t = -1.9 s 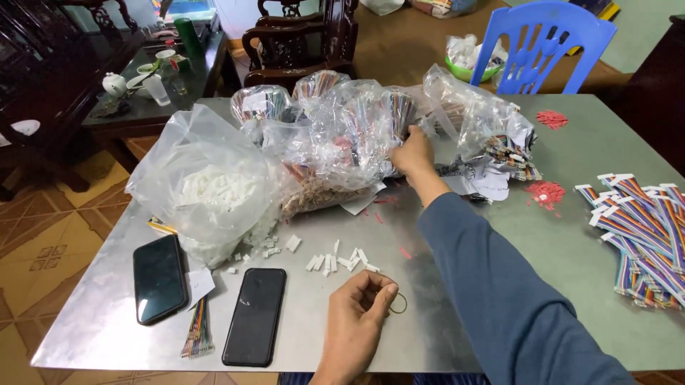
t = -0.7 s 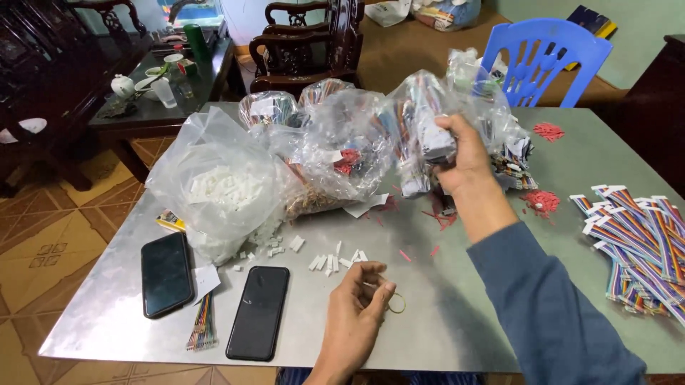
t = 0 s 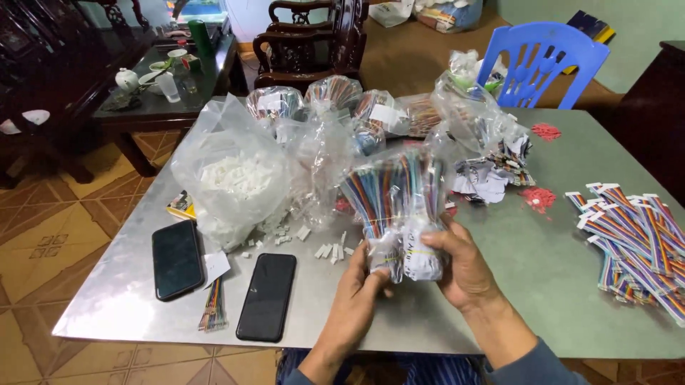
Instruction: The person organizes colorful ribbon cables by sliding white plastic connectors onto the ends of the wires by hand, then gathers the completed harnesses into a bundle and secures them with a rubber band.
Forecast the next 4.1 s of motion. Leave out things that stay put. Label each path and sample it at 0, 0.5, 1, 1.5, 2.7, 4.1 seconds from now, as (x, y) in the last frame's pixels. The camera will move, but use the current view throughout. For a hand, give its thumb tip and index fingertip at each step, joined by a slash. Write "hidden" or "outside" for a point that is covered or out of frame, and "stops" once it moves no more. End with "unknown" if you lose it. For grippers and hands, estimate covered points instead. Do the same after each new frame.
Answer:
rainbow ribbon cable bundle: (377, 214) (393, 221) (391, 220) (395, 222) (414, 247) (431, 293)
rainbow ribbon cable bundle: (423, 214) (438, 207) (439, 179) (451, 189) (445, 242) (405, 162)
clear plastic bag: (330, 171) (340, 179) (343, 180) (345, 182) (354, 192) (345, 84)
white paper wrapper: (384, 260) (388, 257) (385, 260) (376, 256) (379, 281) (394, 302)
left hand: (385, 270)/(384, 235) (375, 269)/(363, 228) (380, 275)/(372, 233) (368, 268)/(373, 243) (387, 292)/(393, 259) (382, 286)/(394, 295)
right hand: (425, 237)/(418, 210) (425, 218)/(430, 204) (439, 174)/(440, 164) (475, 180)/(464, 198) (460, 186)/(448, 176) (394, 138)/(421, 146)

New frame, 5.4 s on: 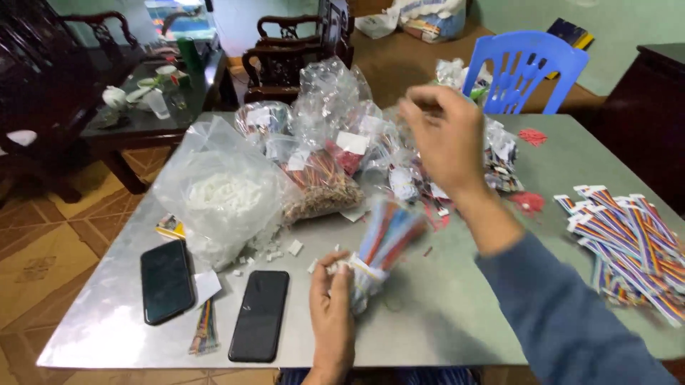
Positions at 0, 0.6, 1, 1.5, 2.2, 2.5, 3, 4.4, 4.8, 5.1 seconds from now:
rainbow ribbon cable bundle: (380, 246) (328, 230) (339, 225) (398, 275) (355, 275) (366, 289) (378, 300) (380, 309) stops
white paper wrapper: (363, 279) (341, 263) (350, 259) (373, 291) (318, 247) (338, 243) (356, 253) (360, 260) stops
left hand: (341, 269)/(346, 257) (330, 269)/(314, 244) (349, 266)/(327, 234) (365, 292)/(374, 270) (354, 272)/(345, 251) (380, 283)/(368, 262) (398, 291)/(348, 238) (383, 291)/(351, 240) (383, 291)/(357, 244) (381, 289)/(357, 243)
right hand: (404, 105)/(405, 98) (336, 251)/(325, 239) (396, 271)/(391, 254) (427, 293)/(409, 239) (361, 313)/(370, 273) (380, 251)/(376, 236) (370, 240)/(350, 227) (371, 252)/(353, 235) (378, 246)/(353, 229) (377, 247)/(364, 243)

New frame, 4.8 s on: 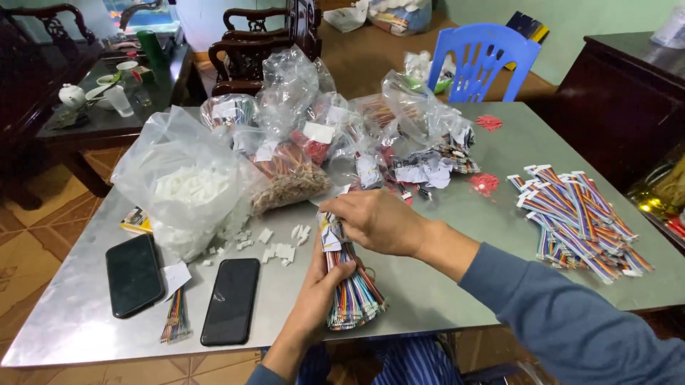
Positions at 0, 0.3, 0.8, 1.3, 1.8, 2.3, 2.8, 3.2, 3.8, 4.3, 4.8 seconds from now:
rainbow ribbon cable bundle: (346, 276) (348, 279) (349, 276) (350, 279) (351, 280) (356, 287) (356, 286) (357, 287) (357, 283) (351, 276) (358, 278)
white paper wrapper: (332, 233) (325, 238) (318, 238) (326, 239) (324, 240) (334, 247) (337, 239) (341, 238) (327, 256) (321, 241) (318, 253)
left hand: (351, 263)/(327, 223) (349, 261)/(328, 223) (352, 261)/(324, 221) (354, 265)/(330, 223) (354, 263)/(331, 225) (358, 267)/(324, 219) (362, 272)/(324, 220) (362, 276)/(334, 222) (368, 279)/(330, 223) (360, 271)/(322, 224) (364, 272)/(336, 228)
right hand: (345, 222)/(321, 207) (342, 221)/(330, 217) (346, 221)/(328, 205) (348, 223)/(327, 210) (342, 222)/(332, 211) (337, 224)/(322, 220) (323, 203)/(322, 193) (326, 211)/(325, 202) (329, 200)/(316, 207) (340, 208)/(333, 207) (322, 200)/(304, 198)

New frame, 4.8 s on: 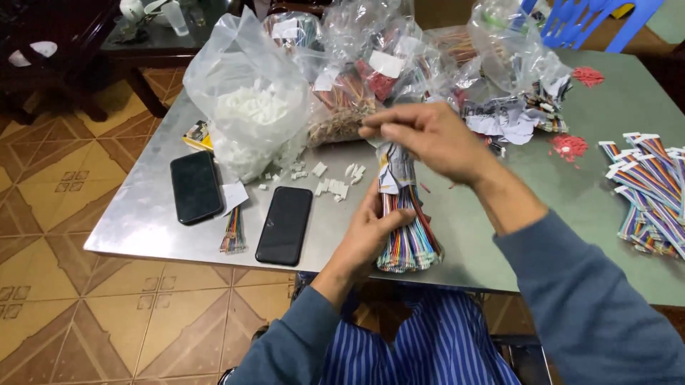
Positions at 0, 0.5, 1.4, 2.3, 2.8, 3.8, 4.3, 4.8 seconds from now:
rainbow ribbon cable bundle: (404, 219) (401, 221) (376, 203) (384, 202) (383, 200) (353, 198) (359, 200) (359, 172)
white paper wrapper: (394, 169) (392, 169) (486, 130) (475, 14) (474, 20) stops
left hand: (413, 214)/(387, 166) (418, 220)/(405, 183) (390, 193)/(381, 189) (398, 194)/(392, 192) (398, 194)/(391, 191) (358, 183)/(364, 167) (366, 189)/(368, 170) (375, 165)/(372, 146)
right hand: (383, 127)/(363, 124) (382, 142)/(379, 126) (510, 124)/(504, 115) (464, 65)/(469, 44) (461, 71)/(468, 83) unknown

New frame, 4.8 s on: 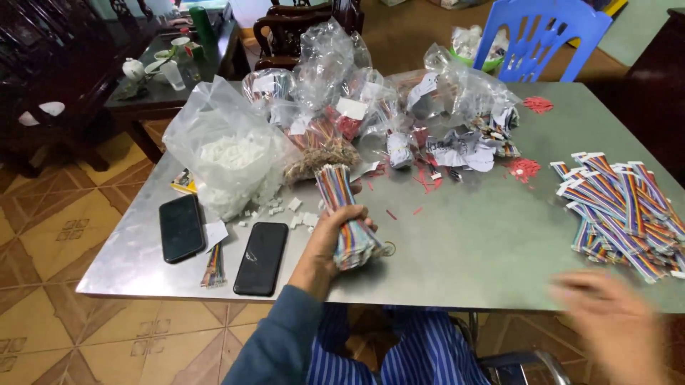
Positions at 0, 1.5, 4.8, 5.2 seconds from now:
rainbow ribbon cable bundle: (347, 216) (412, 208) (429, 211) (420, 209)
rubber band: (387, 248) (587, 360) hidden hidden
small pile of white connectors: (305, 219) (305, 219) hidden (339, 211)
left hand: (361, 209)/(358, 191) (424, 196)/(394, 185) (359, 221)/(344, 189) (335, 225)/(344, 203)
right hand: (563, 305)/(561, 279) (586, 363)/(584, 332) (608, 323)/(615, 316) (455, 203)/(459, 188)

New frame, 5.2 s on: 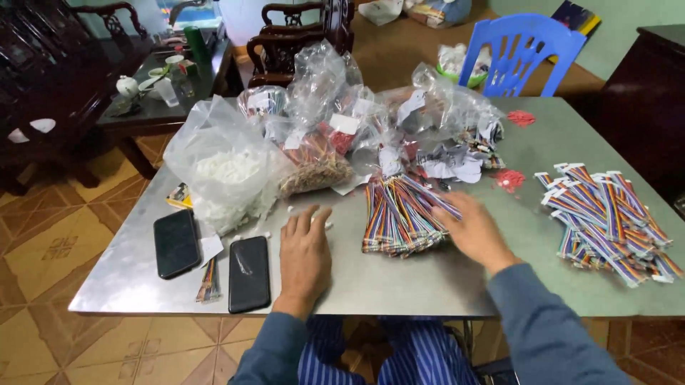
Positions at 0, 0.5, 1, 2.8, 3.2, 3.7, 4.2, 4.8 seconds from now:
rainbow ribbon cable bundle: (402, 216) (390, 224) (388, 223) (393, 211) stops
handful of white connectors: hidden hidden hidden hidden hidden (219, 149) (221, 140) (300, 203)
left hand: (318, 233)/(328, 212) (369, 268)/(363, 245) (313, 222)/(319, 213) (207, 133)/(215, 138) (233, 160)/(233, 159) (226, 162)/(224, 160) (233, 140)/(234, 137) (322, 220)/(318, 211)
right hand: (436, 210)/(440, 195) (424, 232)/(426, 213) (395, 256)/(407, 219) (380, 251)/(383, 215) stops

